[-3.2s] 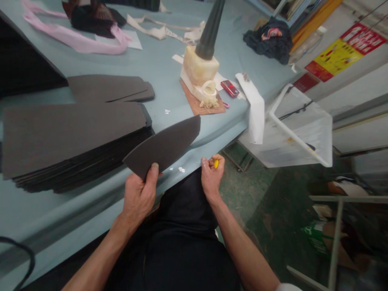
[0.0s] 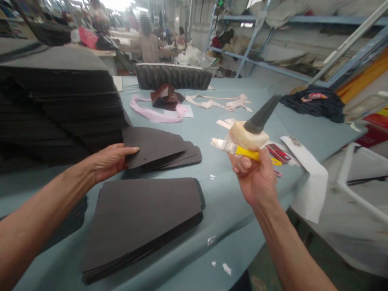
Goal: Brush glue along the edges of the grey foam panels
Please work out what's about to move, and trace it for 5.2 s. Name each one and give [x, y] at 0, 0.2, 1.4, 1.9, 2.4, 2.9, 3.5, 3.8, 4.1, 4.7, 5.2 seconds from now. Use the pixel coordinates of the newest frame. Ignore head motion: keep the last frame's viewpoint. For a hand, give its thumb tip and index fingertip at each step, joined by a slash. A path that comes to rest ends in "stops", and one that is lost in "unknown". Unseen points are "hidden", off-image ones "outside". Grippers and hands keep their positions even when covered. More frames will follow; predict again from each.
grey foam panel: [153, 145] [160, 148] [173, 153] [176, 155] [176, 155] [176, 156] [177, 156] [177, 156] [176, 157] [168, 156] [168, 154]
yellow-handled glue brush: [244, 152] [229, 143] [203, 139] [207, 134] [197, 138] [196, 139] [198, 140] [200, 135] [193, 139] [189, 144] [193, 136]
left hand: [143, 143]/[144, 148] [151, 149]/[148, 151] [157, 157]/[149, 152] [164, 161]/[162, 141] [163, 175]/[169, 139] [162, 174]/[170, 142] [161, 173]/[172, 143] [161, 173]/[172, 144] [161, 175]/[173, 144] [158, 158]/[164, 158] [156, 158]/[163, 157]
right hand: [264, 144]/[249, 151] [240, 135]/[232, 141] [207, 132]/[204, 135] [210, 129]/[206, 130] [188, 172]/[189, 149] [191, 168]/[190, 150] [192, 170]/[192, 151] [191, 168]/[193, 148] [183, 161]/[184, 150] [183, 161]/[182, 156] [192, 133]/[186, 131]

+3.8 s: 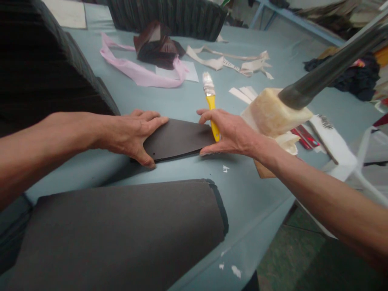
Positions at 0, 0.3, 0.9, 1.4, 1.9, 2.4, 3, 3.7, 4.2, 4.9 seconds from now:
grey foam panel: [176, 139] [174, 140] [162, 139] [165, 137] stops
yellow-handled glue brush: [212, 107] [202, 113] [194, 121] [214, 107] [167, 135] [148, 145] [164, 140] [228, 130] [261, 106] [147, 85]
left hand: [153, 162]/[167, 120] [154, 166]/[168, 121] [146, 143]/[156, 141] [143, 143]/[155, 140] [140, 143]/[153, 142] [140, 143]/[153, 142] [140, 142]/[153, 141] [140, 141]/[151, 139] [138, 141]/[151, 140] [136, 141]/[151, 140]
right hand: [197, 158]/[199, 128] [185, 148]/[187, 130] [183, 146]/[183, 139] [216, 97]/[195, 96] [147, 123]/[162, 137] [117, 150]/[145, 152] [135, 146]/[162, 149] [214, 130]/[219, 135] [246, 102]/[246, 115] [126, 66]/[146, 90]

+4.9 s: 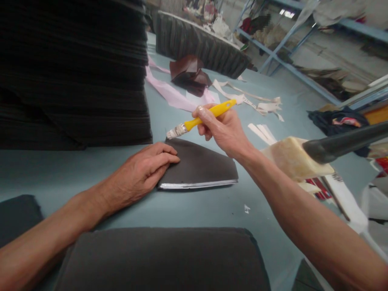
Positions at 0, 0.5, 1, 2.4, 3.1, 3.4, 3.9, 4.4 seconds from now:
yellow-handled glue brush: [201, 119] [200, 122] [217, 127] [275, 154] [339, 187] [342, 203] outside outside
left hand: [170, 164]/[182, 165] [171, 165]/[182, 166] [171, 164]/[181, 164] [173, 165]/[179, 162] [170, 161]/[177, 160] [170, 159]/[178, 160] [172, 160]/[172, 157] [187, 172]/[177, 158]
right hand: [196, 104]/[193, 119] [189, 109]/[191, 124] [210, 119]/[208, 130] [266, 149]/[261, 157] [375, 181]/[326, 174] [371, 200]/[322, 188] outside/[380, 227] outside

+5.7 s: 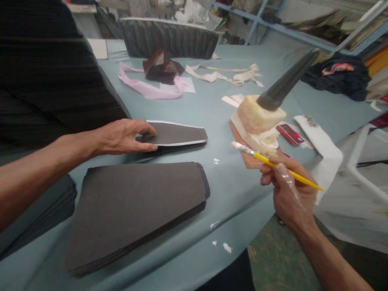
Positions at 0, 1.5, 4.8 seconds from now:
grey foam panel: [173, 134] [167, 119] hidden
left hand: [156, 146]/[154, 137] [140, 126]/[143, 121] unknown

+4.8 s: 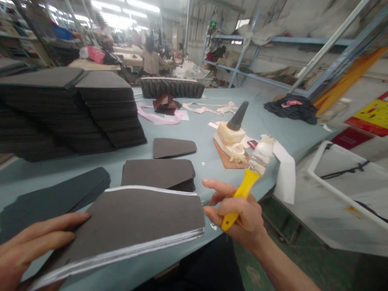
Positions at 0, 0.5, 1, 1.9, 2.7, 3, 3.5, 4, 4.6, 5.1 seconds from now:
grey foam panel: hidden [152, 218] [147, 221] [129, 172] [148, 167] [154, 171] [158, 172] stops
yellow-handled glue brush: [246, 186] [244, 191] [242, 197] [198, 157] [196, 153] [200, 154] [200, 155] stops

